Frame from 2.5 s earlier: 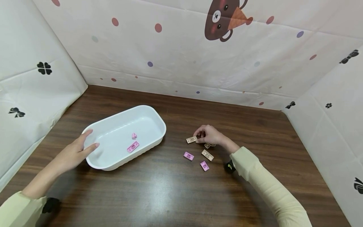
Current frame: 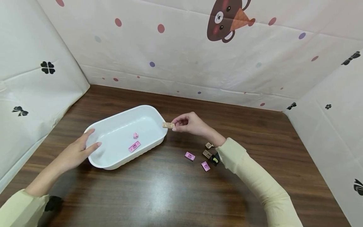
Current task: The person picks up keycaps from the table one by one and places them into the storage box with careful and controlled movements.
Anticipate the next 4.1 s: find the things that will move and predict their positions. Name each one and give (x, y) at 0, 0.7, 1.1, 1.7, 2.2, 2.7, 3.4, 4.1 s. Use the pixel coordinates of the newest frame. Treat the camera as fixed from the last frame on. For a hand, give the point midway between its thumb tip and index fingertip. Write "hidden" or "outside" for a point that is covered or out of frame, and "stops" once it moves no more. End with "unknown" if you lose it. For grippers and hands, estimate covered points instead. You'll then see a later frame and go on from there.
long beige keycap: (168, 125) (159, 124) (152, 124) (146, 126) (141, 128) (137, 130) (133, 132) (129, 136)
right hand: (173, 128) (164, 126) (158, 126) (152, 127) (146, 129) (142, 131) (138, 133) (134, 137)

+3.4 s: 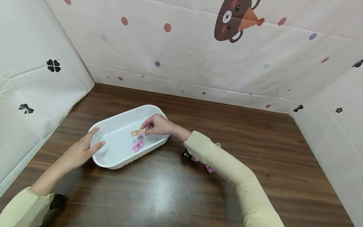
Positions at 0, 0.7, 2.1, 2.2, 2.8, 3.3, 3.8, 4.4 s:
long beige keycap: (137, 132) (133, 136) (133, 143) stops
right hand: (142, 133) (138, 136) (137, 136) (137, 134) (140, 132) (142, 133) (145, 136) (154, 135)

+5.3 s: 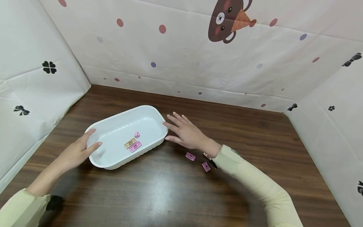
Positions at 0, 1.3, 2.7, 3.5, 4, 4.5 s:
right hand: (165, 131) (186, 128) (207, 129) (214, 129) (217, 130) (216, 134)

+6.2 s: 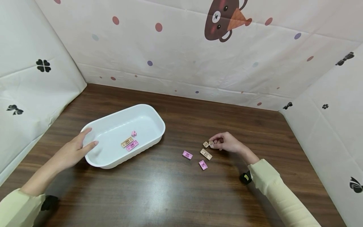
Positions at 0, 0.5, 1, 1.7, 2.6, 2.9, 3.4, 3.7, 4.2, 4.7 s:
small square beige keycap: (212, 143) (212, 143) (210, 140) (206, 132) (198, 128) (196, 126) (192, 125) (188, 124) (182, 124) (176, 124)
right hand: (212, 145) (211, 146) (210, 142) (207, 135) (199, 131) (196, 129) (192, 128) (188, 128) (182, 127) (176, 127)

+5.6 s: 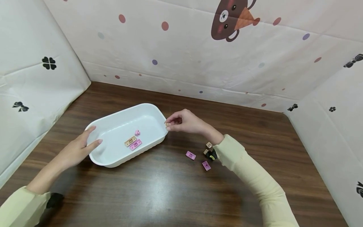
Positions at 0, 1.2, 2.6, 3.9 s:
small square beige keycap: (168, 124) (155, 124) (148, 126) (142, 129)
right hand: (167, 127) (153, 127) (146, 129) (141, 131)

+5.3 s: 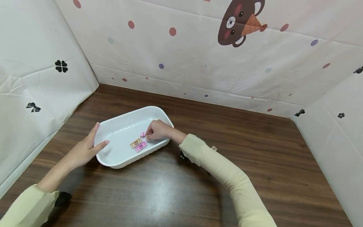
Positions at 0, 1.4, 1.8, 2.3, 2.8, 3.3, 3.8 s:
right hand: (147, 139) (145, 131) (150, 133) unknown

